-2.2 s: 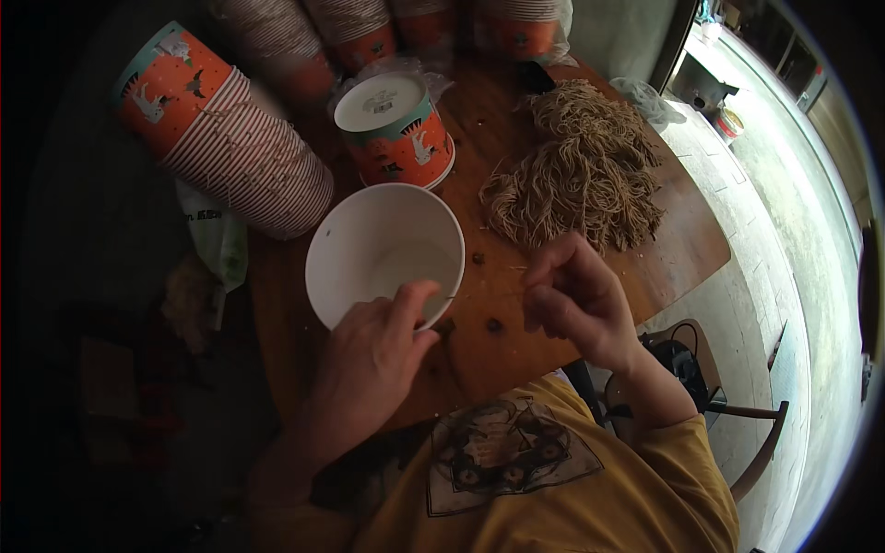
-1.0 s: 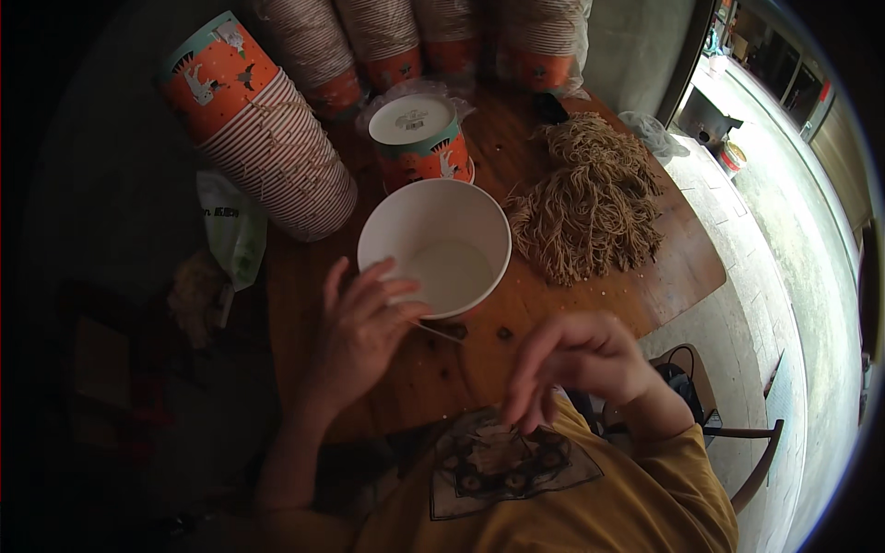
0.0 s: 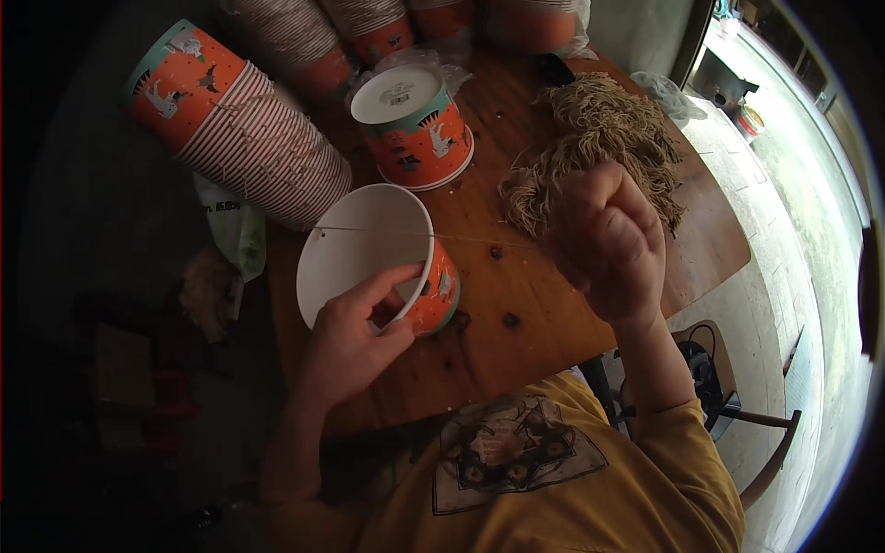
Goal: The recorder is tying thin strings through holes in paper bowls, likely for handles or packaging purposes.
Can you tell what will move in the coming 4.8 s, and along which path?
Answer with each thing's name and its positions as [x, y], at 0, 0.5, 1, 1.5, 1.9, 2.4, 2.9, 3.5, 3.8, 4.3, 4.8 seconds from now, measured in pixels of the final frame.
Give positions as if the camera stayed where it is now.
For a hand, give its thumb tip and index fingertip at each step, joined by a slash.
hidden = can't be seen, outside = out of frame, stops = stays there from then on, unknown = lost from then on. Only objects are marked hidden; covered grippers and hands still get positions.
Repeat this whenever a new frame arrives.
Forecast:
orange paper bowl with white interior: [376, 263] [374, 265] [376, 263] [374, 264] [376, 266] [381, 267] [386, 266] [384, 259] [399, 251] stops
thin tan string: [440, 236] [396, 228] [393, 215] [399, 209] [403, 202] [412, 202] [418, 200] [405, 208] [417, 203] stops
left hand: [406, 321]/[414, 270] [359, 315]/[370, 248] [362, 309]/[355, 224] [375, 309]/[366, 222] [390, 310]/[382, 223] [403, 309]/[396, 227] [408, 310]/[405, 225] [414, 299]/[407, 293] [407, 302]/[398, 296] [410, 300]/[402, 292] [409, 295]/[377, 259]
right hand: [591, 219]/[578, 218] [431, 288]/[431, 274] [418, 293]/[430, 276] [419, 287]/[427, 279] [428, 293]/[435, 286] [433, 294]/[447, 286] [437, 298]/[452, 291] [435, 298]/[442, 290] [430, 302]/[439, 298] [434, 286]/[441, 288] [429, 283]/[440, 275]

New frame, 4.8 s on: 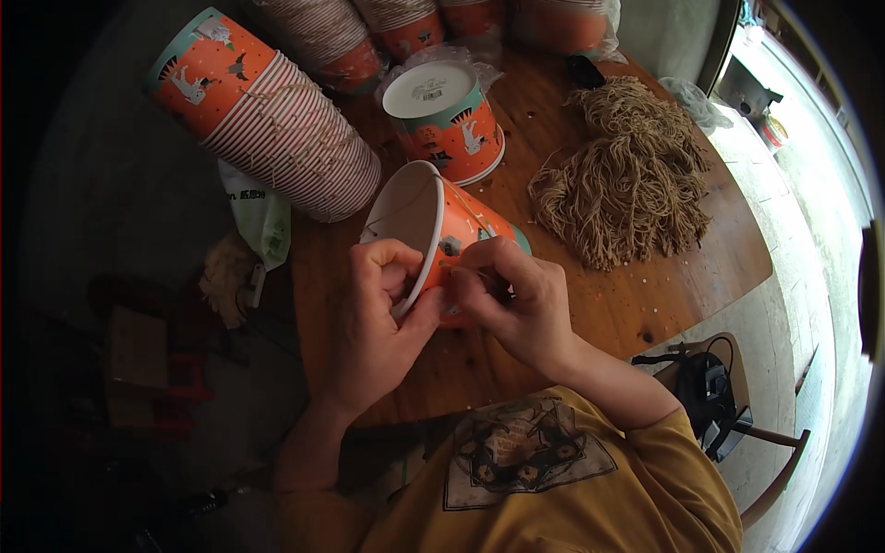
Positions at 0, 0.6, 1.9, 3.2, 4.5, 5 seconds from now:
orange paper bowl with white interior: [436, 242] [442, 254] [487, 255] [496, 243] [506, 242] [499, 250]
thin tan string: [454, 194] [463, 189] [536, 239] [559, 228] [540, 219] [527, 223]
left hand: [438, 290]/[408, 252] [456, 290]/[467, 265] [563, 255]/[570, 261] [568, 261]/[571, 249] [574, 276]/[570, 246] [579, 276]/[580, 267]
right hand: [459, 279]/[471, 272] [487, 284]/[496, 275] [549, 255]/[558, 241] [578, 286]/[589, 271] [592, 261]/[593, 247] [593, 251]/[592, 238]

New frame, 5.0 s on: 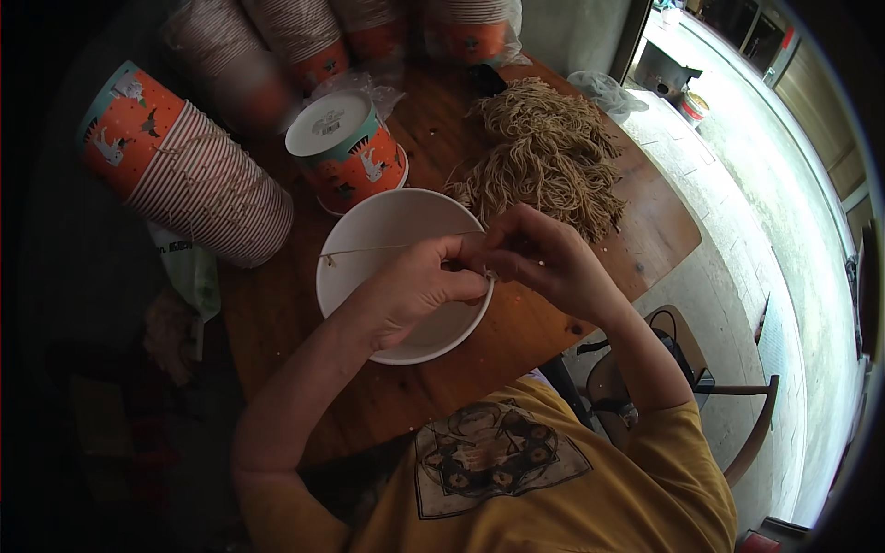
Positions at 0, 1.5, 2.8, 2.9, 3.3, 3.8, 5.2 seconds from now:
left hand: [488, 285]/[489, 275] [473, 277]/[467, 271] [461, 262]/[460, 247] [463, 259]/[458, 250] [465, 269]/[467, 263] [466, 257]/[472, 257] [478, 264]/[469, 243]
right hand: [498, 259]/[496, 246] [494, 267]/[491, 259] [485, 273]/[485, 264] [486, 275]/[487, 266] [487, 279]/[489, 267] [486, 283]/[487, 272] [488, 279]/[494, 268]

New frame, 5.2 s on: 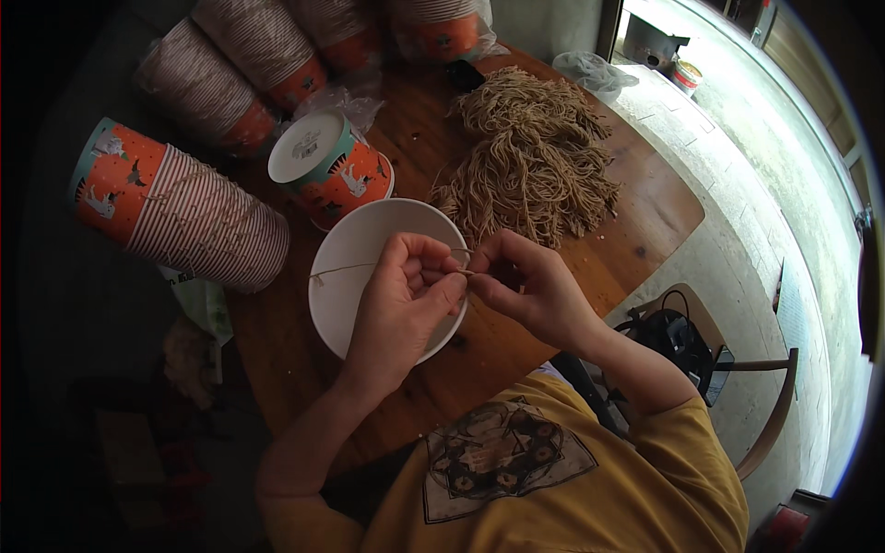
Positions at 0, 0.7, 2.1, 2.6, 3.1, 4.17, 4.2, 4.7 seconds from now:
right hand: [474, 285]/[479, 273] [474, 281]/[477, 276] [483, 265]/[479, 267] [473, 281]/[472, 278] [471, 291]/[471, 284] [473, 278]/[471, 275] stops

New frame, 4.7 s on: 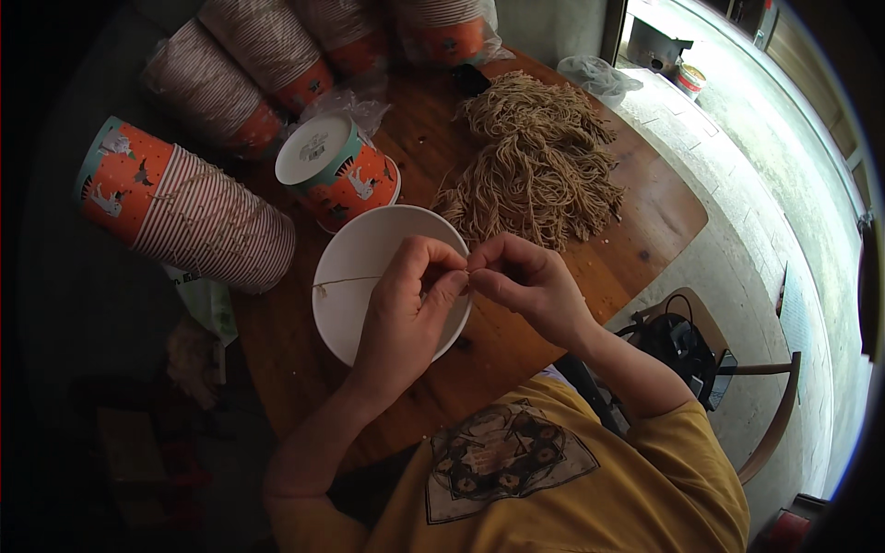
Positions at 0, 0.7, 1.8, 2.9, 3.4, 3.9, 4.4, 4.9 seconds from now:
thin tan string: [412, 274] [413, 270] [418, 270] [422, 277] [423, 279] [423, 282] [421, 281] [424, 288]
left hand: [462, 274]/[455, 267] [456, 270]/[449, 252] [464, 266]/[448, 232] [462, 273]/[453, 235] [466, 275]/[455, 241] [470, 280]/[463, 252] [463, 275]/[458, 266] [460, 267]/[463, 265]
right hand: [476, 277]/[471, 274] [476, 273]/[480, 268] [488, 277]/[483, 262] [487, 259]/[484, 280] [488, 259]/[481, 274] [488, 267]/[485, 275] [488, 268]/[477, 274] [479, 275]/[477, 276]

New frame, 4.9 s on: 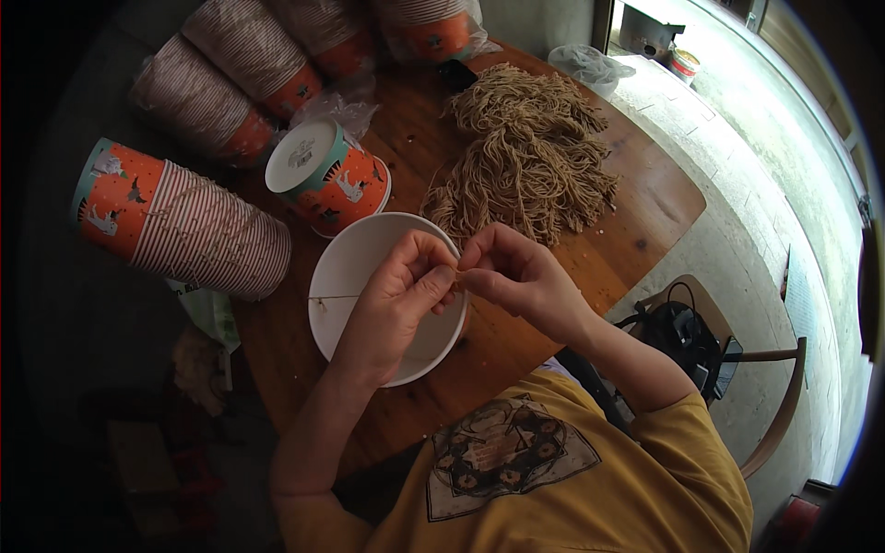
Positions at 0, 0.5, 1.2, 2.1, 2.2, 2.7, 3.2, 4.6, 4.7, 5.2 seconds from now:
orange paper bowl with white interior: [387, 297] [387, 297] [387, 297] [387, 297] [387, 297] [387, 297] [387, 297] [338, 314] [329, 320] [268, 300]
thin tan string: [412, 289] [416, 286] [415, 287] [414, 281] [415, 281] [414, 281] [413, 278] [370, 272] [358, 275] hidden
left hand: [447, 267]/[450, 265] [457, 273]/[455, 262] [470, 281]/[461, 255] [451, 273]/[451, 265] [451, 272]/[453, 266] [450, 264]/[454, 262] [455, 266]/[446, 259] [446, 304]/[436, 290] [430, 309]/[419, 299] [178, 228]/[191, 209]
right hand: [466, 273]/[466, 274] [478, 258]/[471, 269] [479, 277]/[478, 266] [485, 275]/[482, 272] [484, 278]/[481, 274] [481, 287]/[479, 275] [477, 274]/[481, 261] [461, 276]/[430, 267] [440, 269]/[408, 267] [338, 148]/[300, 141]

